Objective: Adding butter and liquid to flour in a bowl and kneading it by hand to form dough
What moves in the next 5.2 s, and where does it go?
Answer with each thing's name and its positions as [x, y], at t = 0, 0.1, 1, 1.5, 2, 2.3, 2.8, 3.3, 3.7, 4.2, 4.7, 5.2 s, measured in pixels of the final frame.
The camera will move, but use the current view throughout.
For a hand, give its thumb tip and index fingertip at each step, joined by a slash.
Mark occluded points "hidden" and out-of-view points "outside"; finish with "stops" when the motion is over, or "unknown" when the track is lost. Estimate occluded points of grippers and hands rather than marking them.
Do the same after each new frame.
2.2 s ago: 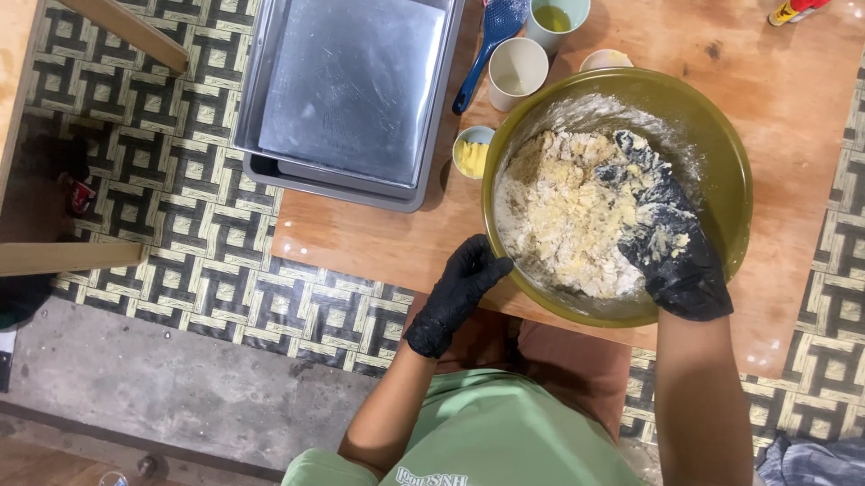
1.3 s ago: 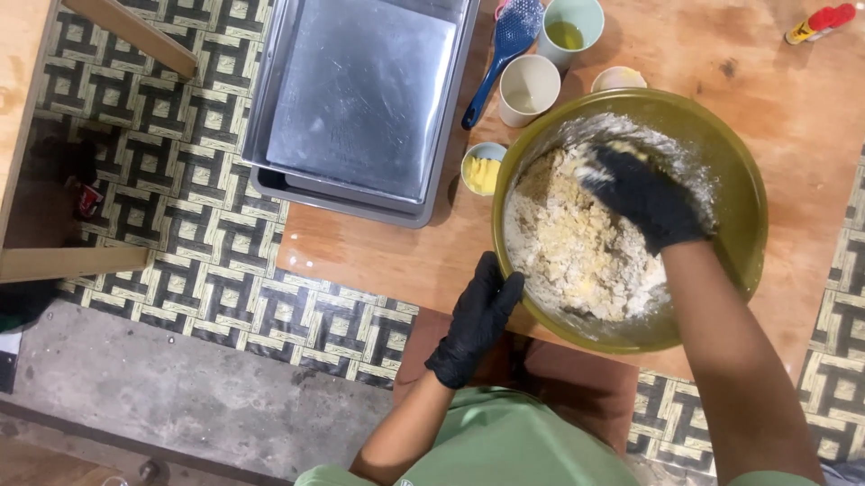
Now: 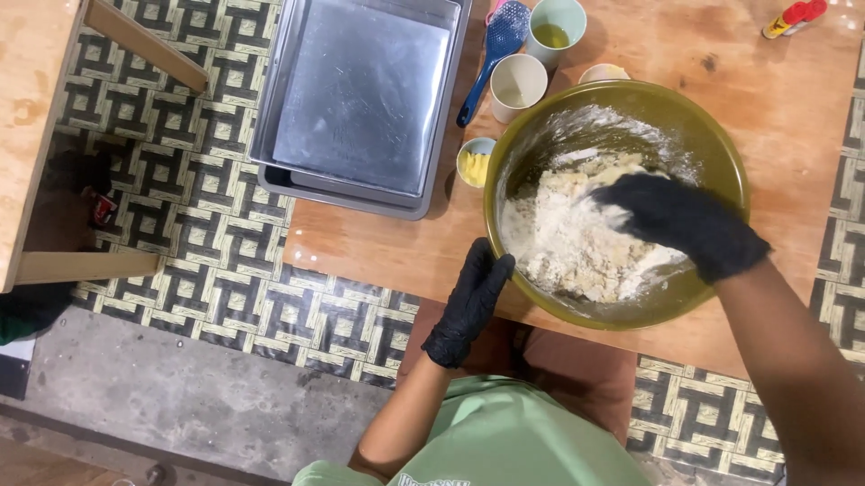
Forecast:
crumbly flour and butter dough: [589, 227] [594, 226] [587, 222] [595, 215] [580, 224] [590, 228] [598, 212] [587, 227] [585, 221] [592, 216] [583, 211] [593, 215]
left hand: [509, 257]/[506, 268] [510, 257]/[508, 267] [511, 253]/[510, 259] [510, 260]/[508, 268] [510, 262]/[505, 272] [511, 262]/[509, 270] [526, 246]/[497, 230] [517, 259]/[499, 241] [509, 261]/[503, 256] [518, 259]/[503, 239] [511, 260]/[502, 243] [515, 261]/[514, 255]
right hand: [620, 227]/[598, 197] [647, 218]/[628, 186] [617, 208]/[630, 177] [572, 258]/[555, 230] [598, 232]/[604, 173] [610, 244]/[604, 188] [529, 267]/[514, 237] [552, 191]/[556, 150] [589, 272]/[585, 186] [554, 255]/[553, 210] [576, 249]/[559, 214] [527, 232]/[515, 205]

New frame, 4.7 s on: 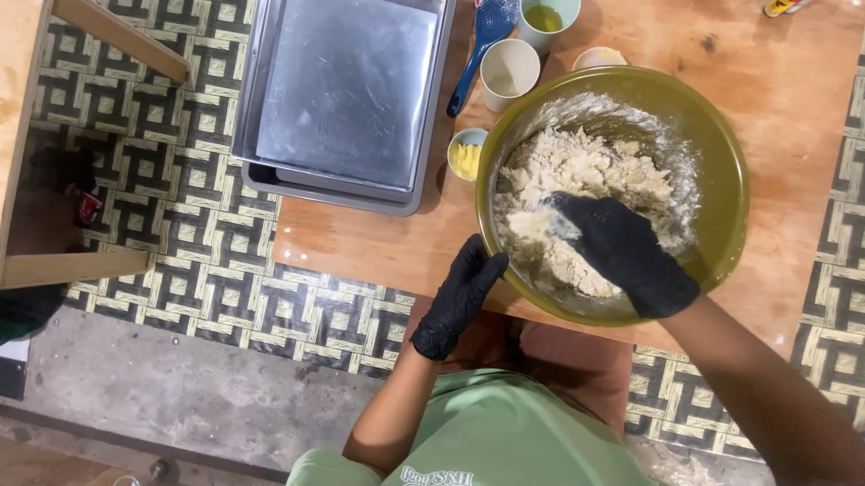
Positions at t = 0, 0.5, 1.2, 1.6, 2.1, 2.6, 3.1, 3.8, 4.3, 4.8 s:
crumbly flour and butter dough: [581, 200] [591, 202] [572, 216] [584, 206] [574, 217] [567, 211] [589, 199] [569, 213] [569, 221] [572, 209]
left hand: [508, 254]/[498, 236] [512, 256]/[511, 249] [507, 249]/[505, 241] [508, 256]/[502, 258] [510, 253]/[503, 239] [517, 256]/[489, 235] [508, 259]/[488, 239] [504, 258]/[492, 247] [513, 244]/[489, 230] [502, 255]/[498, 253]
right hand: [574, 239]/[557, 204] [525, 222]/[511, 194] [561, 212]/[551, 151] [551, 227]/[542, 190] [600, 245]/[597, 177] [568, 233]/[560, 184] [534, 270]/[522, 223] [545, 235]/[552, 176] [553, 232]/[548, 166] [553, 221]/[545, 180]

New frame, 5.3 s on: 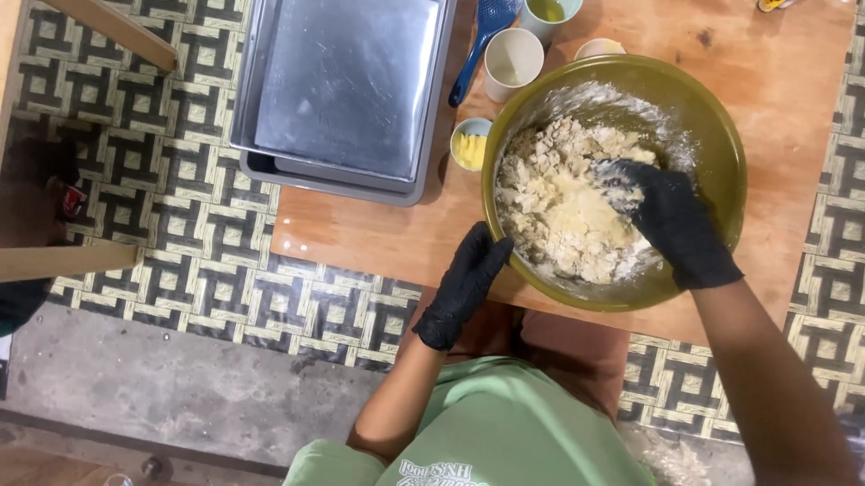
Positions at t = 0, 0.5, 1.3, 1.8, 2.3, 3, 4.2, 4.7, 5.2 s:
left hand: [509, 240]/[510, 245] [514, 232]/[483, 222] [513, 236]/[483, 224] [515, 214]/[495, 207] [506, 240]/[490, 224] [506, 240]/[498, 224] [519, 230]/[499, 218] [508, 241]/[512, 245] [518, 219]/[506, 206]
right hand: [642, 204]/[609, 164] [567, 258]/[553, 223] [558, 225]/[578, 145] [520, 257]/[516, 226] [561, 214]/[562, 169] [600, 216]/[570, 170] [607, 223]/[600, 173] [620, 197]/[609, 147] [549, 221]/[533, 190]

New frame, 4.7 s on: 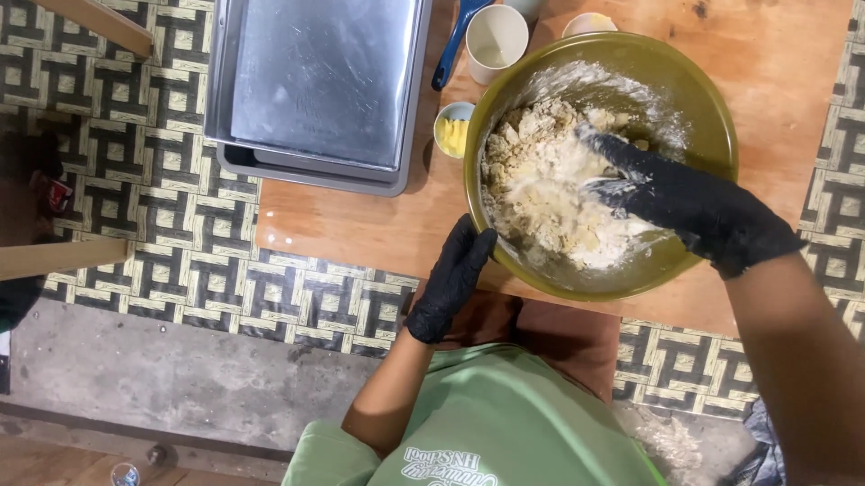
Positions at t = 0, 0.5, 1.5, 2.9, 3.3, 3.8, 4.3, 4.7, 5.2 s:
large olive-green mixing bowl: [601, 166] [596, 162] [585, 167] stops
crumbly flour and butter dough: [562, 184] [565, 174] [555, 181] [539, 186] [541, 190] [553, 171] [546, 186] stops
left hand: [491, 233]/[496, 236] [501, 210]/[491, 195] [490, 217]/[455, 186] [483, 212]/[443, 187] [484, 209]/[443, 184] [484, 212]/[443, 185] [482, 211]/[445, 187] [471, 215]/[462, 204] [476, 214]/[459, 201]
right hand: [602, 187]/[594, 133] [540, 205]/[523, 174] [583, 173]/[570, 105] [514, 173]/[512, 117] [521, 176]/[519, 138] [507, 241]/[492, 204] [503, 153]/[508, 120] [560, 184]/[552, 140] [529, 124]/[559, 84]

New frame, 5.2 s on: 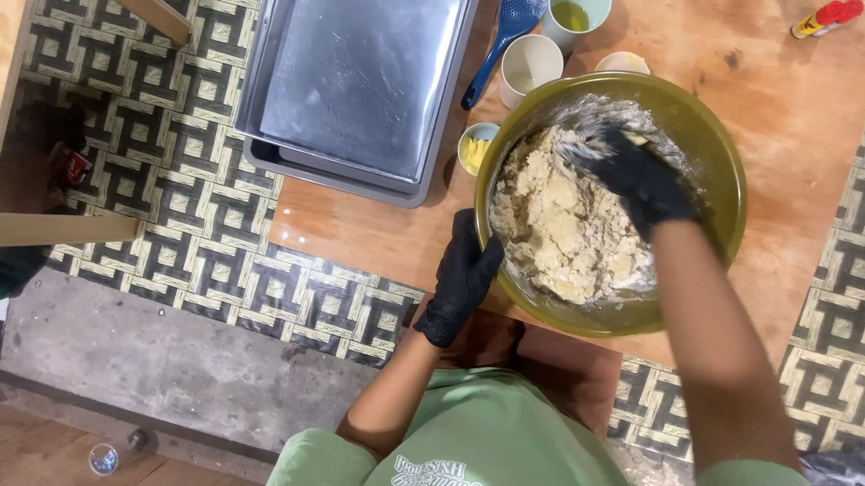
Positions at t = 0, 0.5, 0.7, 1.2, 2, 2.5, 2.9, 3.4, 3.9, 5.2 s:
crumbly flour and butter dough: [570, 219] [576, 212] [574, 216] [583, 202] [577, 218] [570, 209] [571, 213] [580, 224] [574, 215] [576, 212]
left hand: [502, 238]/[485, 222] [503, 231]/[466, 205] [506, 234]/[474, 210] [509, 234]/[476, 208] [495, 241]/[489, 230] stops
right hand: [563, 155]/[596, 119] [523, 230]/[506, 204] [563, 231]/[556, 196] [533, 276]/[522, 254] [592, 171]/[616, 147] [599, 281]/[571, 222] [585, 222]/[599, 169] [630, 219]/[632, 155] [590, 253]/[596, 232] [637, 214]/[647, 164]

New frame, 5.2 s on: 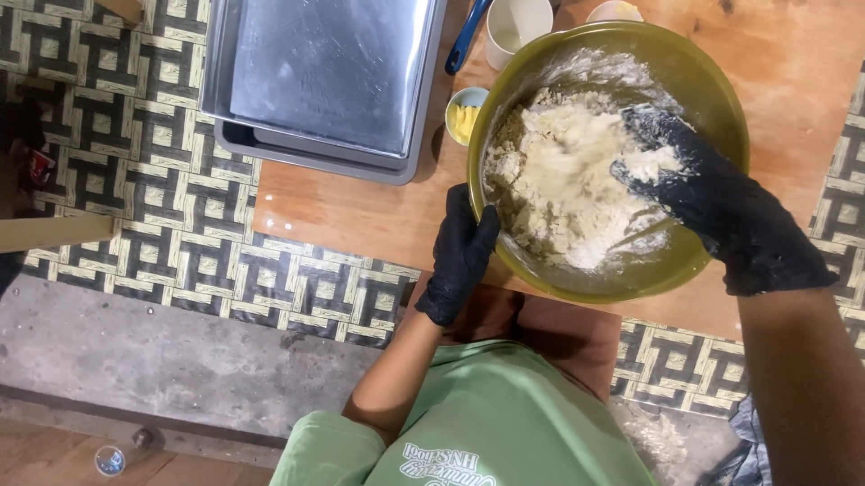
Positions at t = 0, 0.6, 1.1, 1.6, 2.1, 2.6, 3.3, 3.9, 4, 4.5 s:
large olive-green mixing bowl: [608, 162] [604, 164] [609, 168] [606, 170] [607, 172] [608, 170] [597, 180] [607, 173] stops
crumbly flour and butter dough: [570, 178] [561, 176] [573, 163] [569, 169] [569, 181] [557, 178] [561, 181] [566, 185] [565, 182] [554, 196]
left hand: [492, 210]/[486, 202] [493, 211]/[467, 191] [490, 211]/[479, 207] [496, 212]/[459, 184] [489, 216]/[478, 206] [488, 217]/[481, 214] [485, 210]/[459, 192] [487, 212]/[477, 198] [493, 208]/[466, 177] [491, 196]/[480, 163]
right hand: [634, 177]/[642, 123] [543, 204]/[556, 145] [541, 235]/[509, 173] [505, 181]/[511, 148] [610, 207]/[607, 135] [565, 188]/[569, 142] [514, 178]/[505, 139] [619, 188]/[607, 132] [594, 161]/[601, 97] [523, 138]/[517, 98]

